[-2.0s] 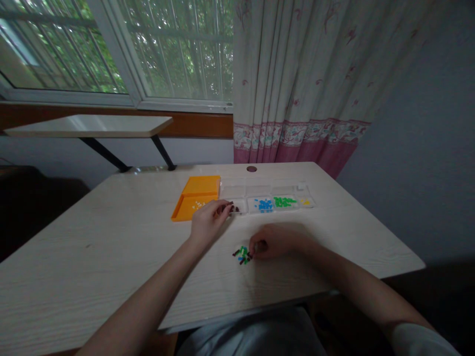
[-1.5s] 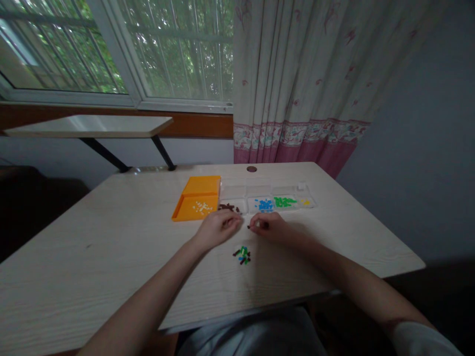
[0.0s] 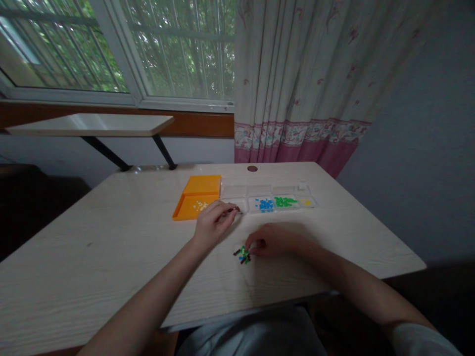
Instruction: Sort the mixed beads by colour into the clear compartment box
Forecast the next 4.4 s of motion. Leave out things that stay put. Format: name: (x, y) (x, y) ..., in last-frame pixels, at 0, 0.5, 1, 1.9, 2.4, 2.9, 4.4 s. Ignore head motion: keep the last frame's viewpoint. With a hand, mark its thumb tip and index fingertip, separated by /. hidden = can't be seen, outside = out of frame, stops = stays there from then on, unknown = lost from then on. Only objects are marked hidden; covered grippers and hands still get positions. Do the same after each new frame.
green bead: (246, 250) (247, 245) (249, 220) (256, 213) (260, 207) (284, 195) hidden
blue bead: hidden hidden hidden hidden (244, 248) (245, 240) (266, 205)
left hand: (235, 212)/(236, 209) (229, 206)/(229, 204) (248, 225)/(249, 224) (241, 243)/(246, 247) (241, 248)/(247, 250) (242, 232)/(245, 235) (244, 236)/(245, 239)
right hand: (257, 253)/(246, 251) (258, 248)/(248, 249) (252, 220)/(250, 220) (258, 217)/(257, 213) (263, 211)/(262, 208) (288, 195)/(287, 193) (267, 208)/(265, 207)

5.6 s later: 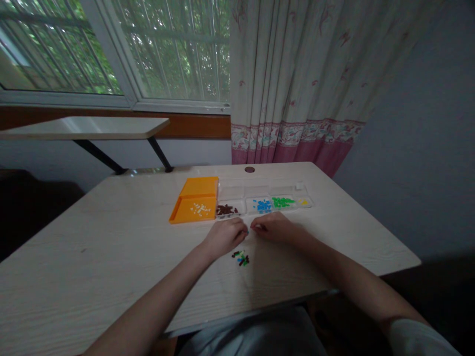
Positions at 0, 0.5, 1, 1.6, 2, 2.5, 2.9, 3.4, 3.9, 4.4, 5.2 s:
brown bead: (235, 254) (235, 254) (237, 253) (242, 240) (243, 224) (246, 229) (248, 228) (234, 208) (228, 206) hidden hidden
white bead: hidden hidden hidden hidden hidden hidden hidden hidden (241, 246) (249, 221) (232, 209)
left hand: (246, 233)/(246, 233) (248, 228)/(246, 233) (236, 261)/(233, 254) (241, 245)/(239, 247) (241, 226)/(241, 230) (246, 231)/(245, 233) (247, 230)/(247, 231) (228, 211)/(231, 209) (226, 209)/(227, 207) (241, 224)/(242, 224) (229, 213)/(230, 212)
right hand: (258, 228)/(252, 229) (254, 229)/(249, 228) (261, 216)/(261, 216) (267, 206)/(267, 205) (271, 197)/(270, 196) (252, 231)/(248, 231) (252, 230)/(250, 229) (246, 256)/(241, 251) (245, 247)/(242, 247) (251, 221)/(251, 226) (248, 237)/(245, 237)

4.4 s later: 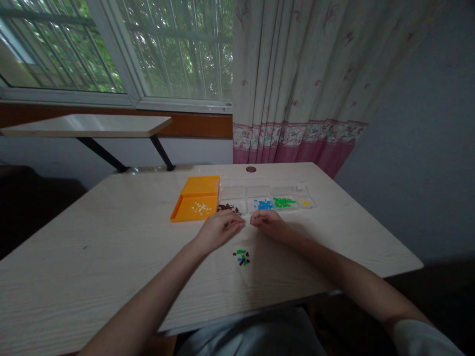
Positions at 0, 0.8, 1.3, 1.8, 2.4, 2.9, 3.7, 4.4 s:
white bead: (250, 221) (233, 208) (228, 206) (196, 200) hidden hidden hidden hidden
green bead: hidden (240, 251) (240, 245) (247, 240) (245, 234) (245, 233) (259, 211) (274, 202)
green bead: hidden hidden hidden hidden hidden (243, 251) (244, 249) (246, 237)
left hand: (241, 224)/(243, 223) (230, 212)/(231, 212) (226, 208)/(228, 208) (195, 203)/(194, 204) (241, 235)/(241, 235) (243, 235)/(246, 236) (244, 247)/(240, 246) (244, 236)/(247, 239)
right hand: (252, 221)/(252, 226) (249, 236)/(245, 236) (248, 244)/(241, 246) (252, 243)/(249, 239) (253, 236)/(248, 234) (252, 235)/(248, 232) (261, 216)/(260, 212) (273, 205)/(271, 203)

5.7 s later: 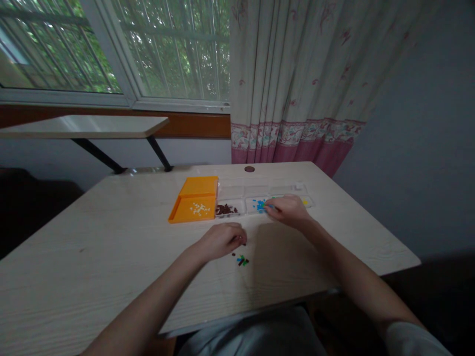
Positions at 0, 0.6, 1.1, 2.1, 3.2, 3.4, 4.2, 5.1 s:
brown bead: (244, 244) (247, 232) (247, 223) (228, 206) hidden hidden hidden hidden
brown bead: (247, 261) (247, 261) (247, 261) (247, 260) (246, 226) (239, 214) (224, 204) hidden
green bead: hidden hidden hidden hidden (243, 256) (243, 256) (245, 250) (246, 231)
left hand: (241, 240)/(245, 245) (245, 230)/(245, 235) (246, 228)/(247, 226) (226, 208)/(226, 207) (242, 228)/(246, 228) (235, 216)/(236, 216) (223, 205)/(223, 204) (247, 233)/(248, 233)
right hand: (267, 206)/(267, 206) (261, 217)/(257, 217) (251, 226)/(249, 225) (252, 261)/(246, 262) (248, 229)/(249, 232) (250, 254)/(245, 253) (251, 251)/(244, 250) (248, 233)/(248, 230)

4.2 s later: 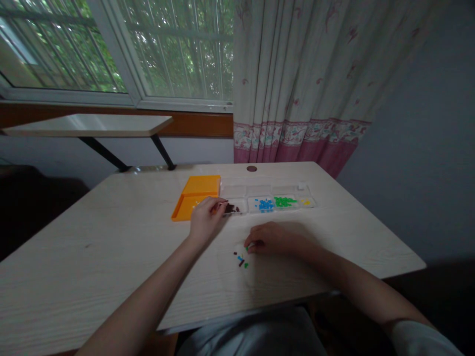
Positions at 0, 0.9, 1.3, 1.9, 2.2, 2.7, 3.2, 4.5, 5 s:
green bead: (246, 249) (248, 230) (248, 231) (258, 214) (282, 197) hidden hidden hidden hidden
brown bead: (235, 253) (235, 253) (235, 253) (236, 254) (236, 252) (237, 245) (239, 245) (241, 217) (234, 208)
left hand: (226, 204)/(225, 203) (249, 232)/(250, 232) (247, 235)/(248, 236) (233, 255)/(234, 255) (232, 252)/(233, 253) (231, 245)/(235, 247) (231, 246)/(240, 245) (238, 220)/(238, 220) (231, 211)/(232, 211)
right hand: (253, 251)/(246, 249) (250, 232)/(250, 229) (253, 233)/(251, 231) (262, 215)/(260, 214) (285, 197)/(284, 197) (258, 225)/(258, 226) (252, 238)/(247, 238) (249, 237)/(245, 237) (249, 256)/(241, 257)

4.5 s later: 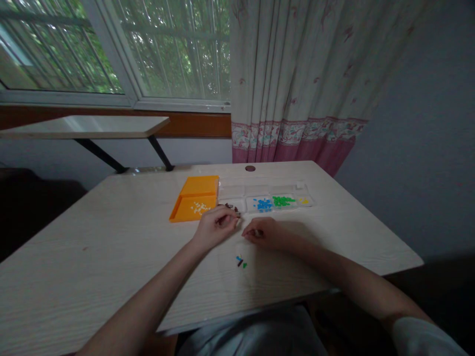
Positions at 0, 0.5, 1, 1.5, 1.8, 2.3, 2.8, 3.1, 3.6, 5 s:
brown bead: (239, 217) (232, 208) (225, 203) hidden hidden hidden hidden hidden hidden hidden
white bead: hidden (239, 254) (241, 236) (245, 224) (245, 224) (232, 209) (204, 203) (205, 204) hidden hidden
blue bead: (239, 258) (239, 258) (239, 258) (239, 258) (239, 258) (239, 258) (242, 252) (242, 251) (245, 230) (266, 202)
brown bead: (240, 263) (240, 263) (240, 263) (240, 263) (240, 263) (240, 263) (240, 263) (240, 263) (240, 263) (239, 250)
left hand: (236, 220)/(236, 220) (229, 211)/(230, 211) (224, 204)/(225, 202) (242, 227)/(245, 225) (242, 227)/(244, 227) (230, 211)/(231, 210) (202, 206)/(202, 206) (204, 208)/(204, 208) (242, 231)/(239, 235) (232, 251)/(237, 251)
right hand: (247, 237)/(243, 237) (248, 256)/(239, 257) (245, 238)/(242, 238) (248, 224)/(247, 229) (249, 224)/(248, 229) (250, 254)/(237, 260) (251, 253)/(242, 251) (249, 250)/(243, 252) (248, 228)/(248, 230) (265, 204)/(265, 202)

